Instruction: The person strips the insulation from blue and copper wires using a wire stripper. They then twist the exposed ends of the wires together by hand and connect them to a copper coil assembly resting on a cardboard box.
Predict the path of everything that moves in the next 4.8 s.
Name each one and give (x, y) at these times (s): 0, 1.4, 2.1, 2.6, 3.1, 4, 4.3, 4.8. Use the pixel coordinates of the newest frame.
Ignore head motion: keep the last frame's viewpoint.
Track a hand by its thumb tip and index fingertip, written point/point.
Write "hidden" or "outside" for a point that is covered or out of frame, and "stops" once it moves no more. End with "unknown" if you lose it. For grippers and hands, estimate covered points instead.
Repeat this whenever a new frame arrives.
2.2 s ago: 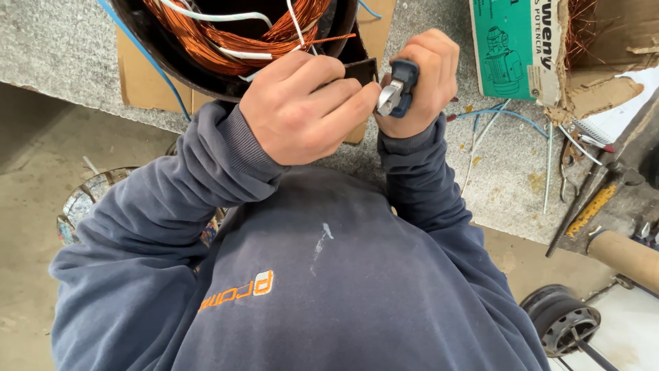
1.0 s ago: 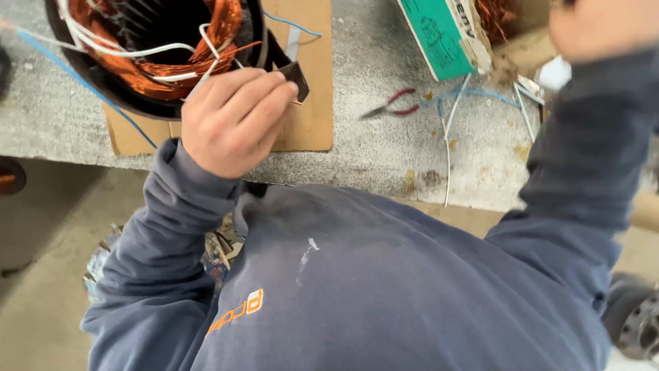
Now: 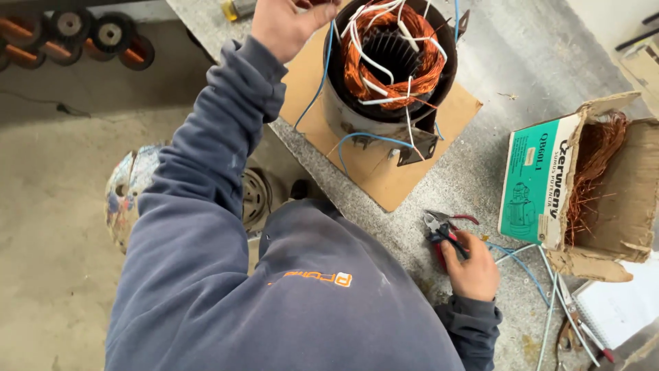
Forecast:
red and blue handled cutting pliers: (444, 235) (441, 215) (447, 188) (446, 191) (443, 188) (473, 238) (481, 252) (440, 190)
blue lead wire: (369, 136) hidden (383, 207) (377, 212) (382, 211) (396, 201) hidden hidden
left hand: (337, 7)/(333, 2) (442, 177)/(444, 170) (444, 173)/(451, 167) (439, 176)/(452, 170) (440, 175)/(451, 169) (445, 177)/(451, 170) (444, 178)/(450, 170) (439, 180)/(445, 167)
right hand: (446, 243)/(461, 232) (426, 215)/(439, 200) (448, 193)/(472, 169) (450, 186)/(469, 175) (447, 182)/(465, 173) unknown

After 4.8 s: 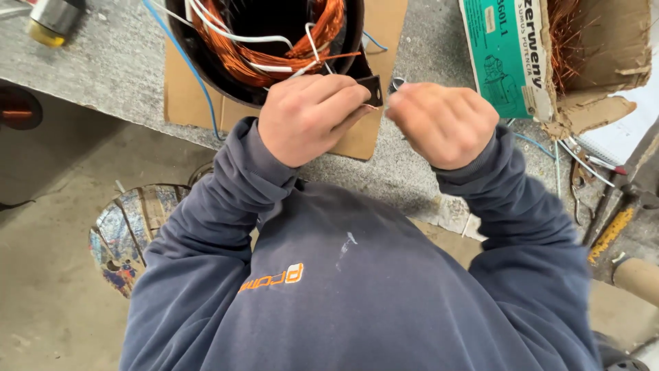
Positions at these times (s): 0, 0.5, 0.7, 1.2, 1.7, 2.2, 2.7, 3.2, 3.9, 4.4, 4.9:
red and blue handled cutting pliers: (397, 85) (397, 85) (397, 85) (397, 85) (397, 85) (397, 85) (366, 111) outside outside outside outside
left hand: (368, 111)/(364, 96) (363, 110)/(366, 99) (363, 108)/(366, 96) outside outside outside outside outside outside outside outside
right hand: (395, 112)/(397, 95) (384, 97)/(388, 102) (395, 89)/(394, 114) outside outside outside (359, 133)/(378, 97) (362, 5)/outside outside outside outside

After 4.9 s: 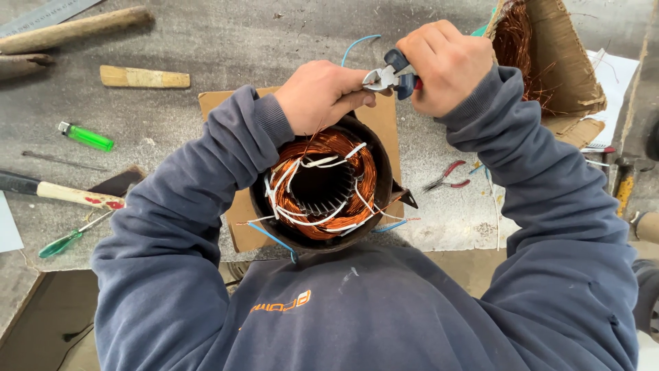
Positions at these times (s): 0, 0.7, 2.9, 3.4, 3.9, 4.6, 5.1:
red and blue handled cutting pliers: (396, 76) (406, 80) (548, 105) (419, 140) (387, 147) (385, 130) (385, 130)
blue lead wire: (389, 227) (389, 227) (389, 227) (389, 227) (389, 227) (355, 180) (340, 187)
blue lead wire: (274, 238) (274, 238) (274, 238) (274, 238) (274, 238) (276, 198) (275, 190)
blue lead wire: (355, 42) hidden (315, 58) (318, 55) (100, 4) stops
left hand: (370, 100)/(374, 94) (388, 97)/(412, 38) (283, 27)/(281, 15) (301, 51)/(305, 53) (150, 127)/(154, 130) (228, 174)/(221, 172) (234, 154)/(237, 147)
right hand: (420, 68)/(409, 50) (415, 67)/(412, 50) (535, 128)/(558, 123) (414, 151)/(423, 136) (402, 153)/(408, 134) (380, 165)/(382, 151) (362, 176)/(364, 161)

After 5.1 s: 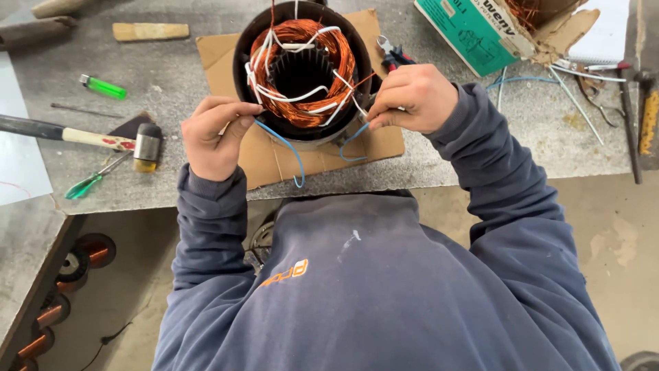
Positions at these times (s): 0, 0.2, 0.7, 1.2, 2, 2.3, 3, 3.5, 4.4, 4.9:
motor stator with copper coils: (302, 72) (302, 72) (302, 72) (302, 72) (302, 72) (302, 72) (145, 101) (200, 85) (211, 116) (117, 137)
flat cardboard sheet: (304, 98) (304, 98) (304, 98) (304, 98) (304, 98) (304, 98) (147, 112) (199, 102) (215, 128) (138, 139)
blue lead wire: (350, 139) (348, 143) (352, 132) (313, 130) (294, 134) (255, 166) stops
blue lead wire: (288, 145) (279, 157) (276, 141) (227, 130) (190, 122) (203, 207) stops
left hand: (249, 113)/(250, 104) (248, 123)/(253, 115) (239, 128)/(221, 95) (247, 141)/(201, 112) (187, 153)/(166, 120) (110, 135)/(100, 107) (80, 42)/(118, 34) (177, 65)/(186, 58) (144, 106)/(157, 95) (109, 126)/(90, 113)
right hand: (373, 130)/(373, 115) (370, 128)/(372, 114) (377, 127)/(381, 101) (322, 118)/(323, 90) (292, 124)/(280, 90) (318, 127)/(314, 107) (261, 132)/(268, 134) (276, 114)/(278, 126) (310, 98)/(306, 95) (137, 115)/(129, 90)

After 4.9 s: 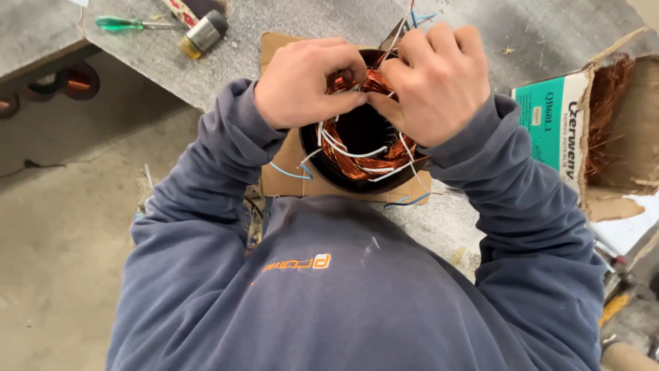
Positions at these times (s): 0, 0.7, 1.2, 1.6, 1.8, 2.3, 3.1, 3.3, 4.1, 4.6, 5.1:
left hand: (363, 99)/(355, 76) (336, 92)/(341, 64) (338, 81)/(336, 58) (341, 84)/(335, 69) (339, 79)/(335, 60) (357, 81)/(356, 47) (351, 85)/(357, 59) (352, 83)/(358, 53) (355, 94)/(357, 60) (354, 87)/(363, 58) (353, 84)/(362, 57)
right hand: (380, 100)/(399, 81) (374, 84)/(368, 68) (378, 76)/(373, 68) (369, 74)/(371, 70) (373, 72)/(370, 67) (376, 52)/(372, 41) (364, 62)/(374, 50) (371, 64)/(376, 49) (369, 64)/(373, 52) (372, 59)/(375, 48) (378, 59)/(378, 46)

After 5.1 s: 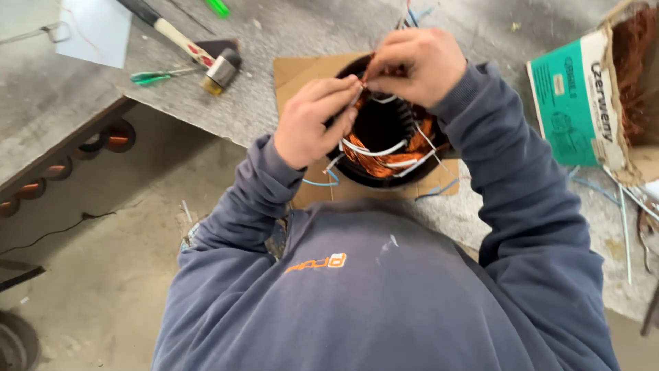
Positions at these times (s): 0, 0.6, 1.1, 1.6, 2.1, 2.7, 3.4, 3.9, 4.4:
left hand: (353, 112)/(358, 88) (355, 108)/(360, 86) (363, 90)/(365, 79) (365, 96)/(366, 84) (363, 93)/(365, 81) (353, 83)/(357, 70) (337, 81)/(343, 62) (323, 74)/(329, 67) unknown
right hand: (373, 86)/(372, 75) (363, 85)/(365, 73) (356, 90)/(354, 34) (366, 97)/(376, 83) (371, 69)/(386, 69) (501, 172)/(499, 174) (488, 185)/(492, 185) (457, 185)/(460, 180) (450, 191)/(455, 182)

